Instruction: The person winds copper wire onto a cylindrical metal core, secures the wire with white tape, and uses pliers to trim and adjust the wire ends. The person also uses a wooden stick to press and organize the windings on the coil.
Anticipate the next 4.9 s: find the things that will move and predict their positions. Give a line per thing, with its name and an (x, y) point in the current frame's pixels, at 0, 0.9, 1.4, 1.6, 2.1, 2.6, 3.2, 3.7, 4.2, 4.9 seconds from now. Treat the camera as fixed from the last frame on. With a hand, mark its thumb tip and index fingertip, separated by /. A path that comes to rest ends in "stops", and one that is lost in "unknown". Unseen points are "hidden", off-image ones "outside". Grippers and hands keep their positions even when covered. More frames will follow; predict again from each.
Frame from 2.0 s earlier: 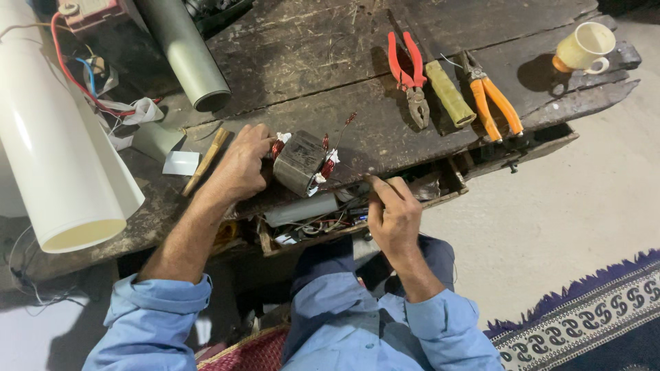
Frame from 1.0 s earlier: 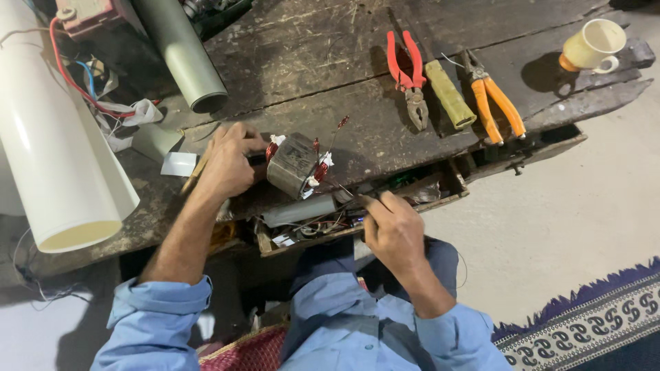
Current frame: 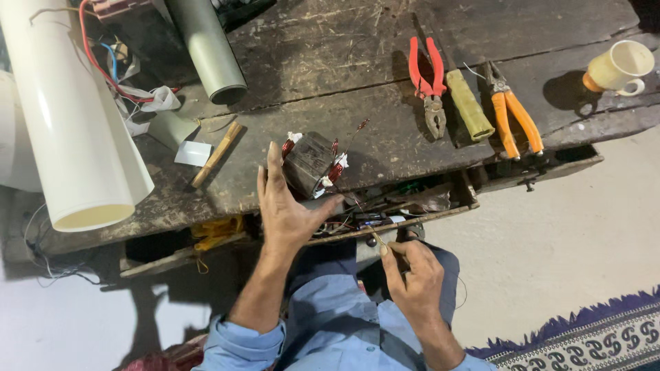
metal stator core with copper windings: (310, 164) (314, 170) (317, 166) (320, 163) (321, 157) (323, 163) (325, 162) (342, 160) (338, 154) (337, 154)
thin copper wire strand: (378, 239) (384, 249) (407, 264) (444, 281) (371, 211) (350, 208) (380, 235) (422, 251) (450, 226) (403, 266)
left hand: (337, 201)/(272, 143) (340, 196)/(289, 145) (341, 194)/(292, 140) (346, 200)/(290, 136) (347, 203)/(291, 126) (336, 195)/(290, 137) (340, 193)/(292, 138) (361, 189)/(310, 125) (364, 192)/(303, 120) (384, 251)/(391, 236)
right hand: (384, 248)/(392, 249) (390, 256)/(404, 275) (416, 273)/(428, 291) (450, 293)/(456, 302) (373, 209)/(373, 195) (360, 219)/(355, 209) (394, 246)/(389, 238) (433, 253)/(428, 243) (463, 235)/(465, 227) (419, 285)/(417, 277)

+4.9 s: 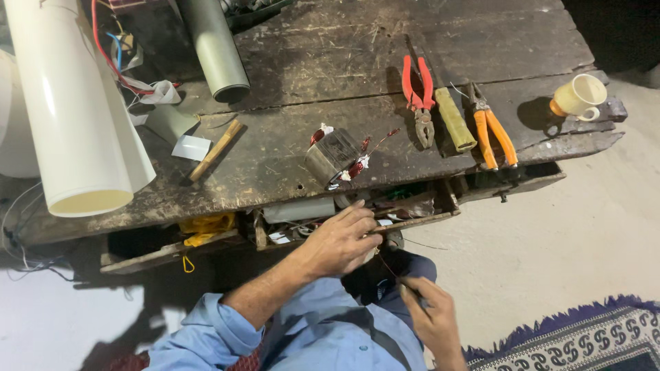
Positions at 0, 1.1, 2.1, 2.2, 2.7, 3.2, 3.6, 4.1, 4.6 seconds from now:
thin copper wire strand: (390, 268) (341, 214) (348, 200) (348, 200) (343, 198) (345, 189) (348, 186) (352, 187) (356, 191)
left hand: (373, 252)/(380, 237) (319, 197)/(328, 206) (332, 107)/(354, 109) (335, 111)/(357, 115) (321, 95)/(348, 105) (314, 123)/(319, 101) (317, 123)/(321, 99) (313, 122)/(323, 97) (307, 127)/(311, 111)
right hand: (403, 287)/(401, 279) (357, 221)/(357, 212) (362, 209)/(364, 203) (360, 208)/(363, 204) (348, 205)/(352, 200) (352, 198)/(352, 187) (356, 193)/(356, 180) (356, 199)/(360, 184) (357, 202)/(362, 194)

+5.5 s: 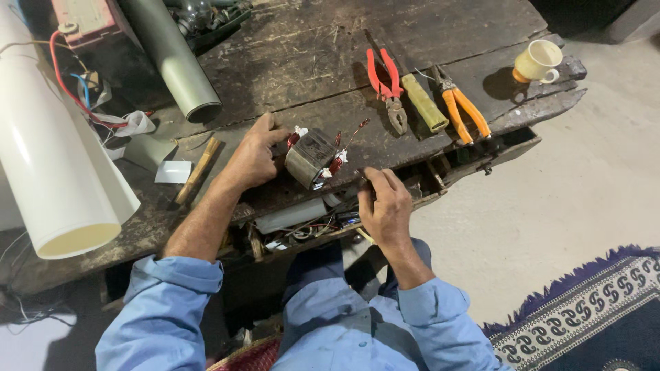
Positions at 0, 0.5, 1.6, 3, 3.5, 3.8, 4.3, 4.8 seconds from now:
thin copper wire strand: (356, 177) (337, 178) (352, 184) (419, 225) (429, 222) (429, 219) (432, 215) (430, 228)
left hand: (291, 151)/(309, 121) (285, 152)/(306, 121) (305, 148)/(315, 131) (298, 150)/(311, 136) (299, 154)/(315, 140) (300, 169)/(313, 152) (300, 170)/(313, 153) (306, 166)/(315, 151)
right hand: (364, 186)/(365, 172) (348, 190)/(342, 174) (356, 196)/(361, 172) (345, 183)/(355, 183) (339, 182)/(369, 191) (341, 185)/(370, 195) (352, 186)/(376, 198) (444, 234)/(455, 240)

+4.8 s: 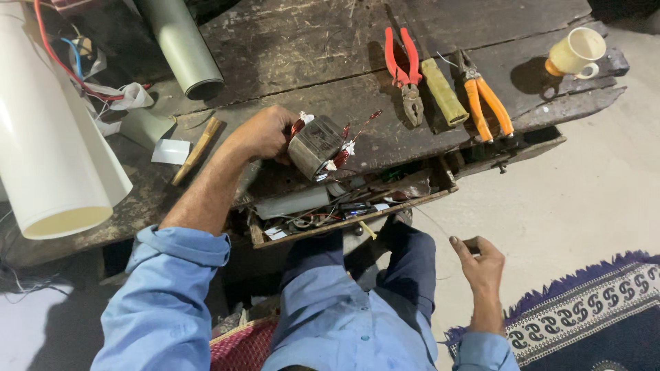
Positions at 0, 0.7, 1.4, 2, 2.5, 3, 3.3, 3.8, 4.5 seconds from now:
thin copper wire strand: (435, 224) (345, 181) (392, 222) (363, 215) (351, 202) (352, 199) (345, 212) (344, 209) (340, 201)
left hand: (311, 153)/(322, 137) (314, 147)/(320, 135) (307, 134)/(323, 119) (342, 219)/(351, 198) (351, 202)/(356, 197) (348, 205)/(354, 202) stops
right hand: (449, 232)/(460, 239) (348, 196)/(345, 187) (402, 239)/(403, 224) (383, 233)/(379, 224) (358, 202)/(359, 195) (361, 200)/(362, 192) (352, 222)/(353, 215) (345, 219)/(349, 214) (344, 205)/(348, 195)

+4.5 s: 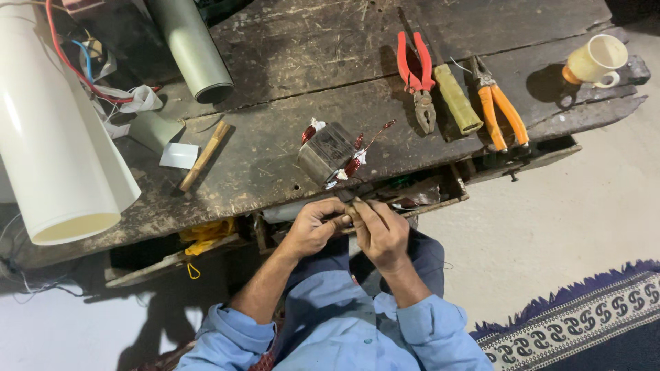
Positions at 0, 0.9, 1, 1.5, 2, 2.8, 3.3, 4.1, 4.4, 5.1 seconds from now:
thin copper wire strand: (349, 207) (351, 197) (353, 200) (361, 199) (405, 253) (339, 199) (351, 197) (344, 189) (340, 188) (347, 182)
left hand: (355, 215)/(361, 212) (346, 203)/(350, 193) (347, 205)/(350, 195) (354, 201)/(344, 198) (383, 237)/(391, 222) (320, 188)/(324, 191) (295, 154)/(287, 140) (322, 120)/(337, 102) (326, 100)/(352, 97) (320, 114)/(323, 94)
right hand: (352, 212)/(357, 202) (359, 211)/(357, 192) (357, 214)/(360, 203) (369, 211)/(380, 190) (421, 267)/(422, 259) (359, 211)/(353, 200) (367, 206)/(363, 199) (351, 193)/(350, 183) (343, 191)/(345, 182) (364, 189)/(348, 171)

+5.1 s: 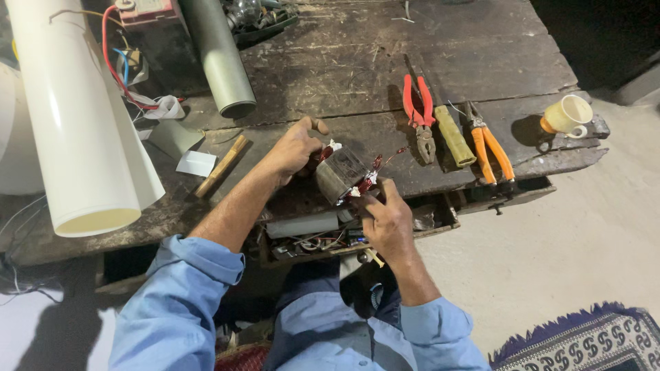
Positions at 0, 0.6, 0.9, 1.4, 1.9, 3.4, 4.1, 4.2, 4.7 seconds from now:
thin copper wire strand: (353, 202) (356, 204) (355, 205) (352, 198) (374, 188) (361, 202) stops
left hand: (335, 137)/(338, 120) (342, 143)/(343, 140) (339, 149)/(341, 144) (324, 145)/(331, 136) (315, 162)/(344, 137) (318, 170)/(331, 156) (315, 172)/(335, 162) (319, 175)/(338, 162) (331, 181)/(346, 161)
right hand: (366, 210)/(353, 192) (358, 209)/(354, 190) (361, 214)/(355, 190) (359, 207)/(355, 187) (385, 201)/(383, 184) (357, 204)/(365, 195) (359, 206)/(374, 211) (360, 206)/(375, 213) (362, 204)/(378, 216)

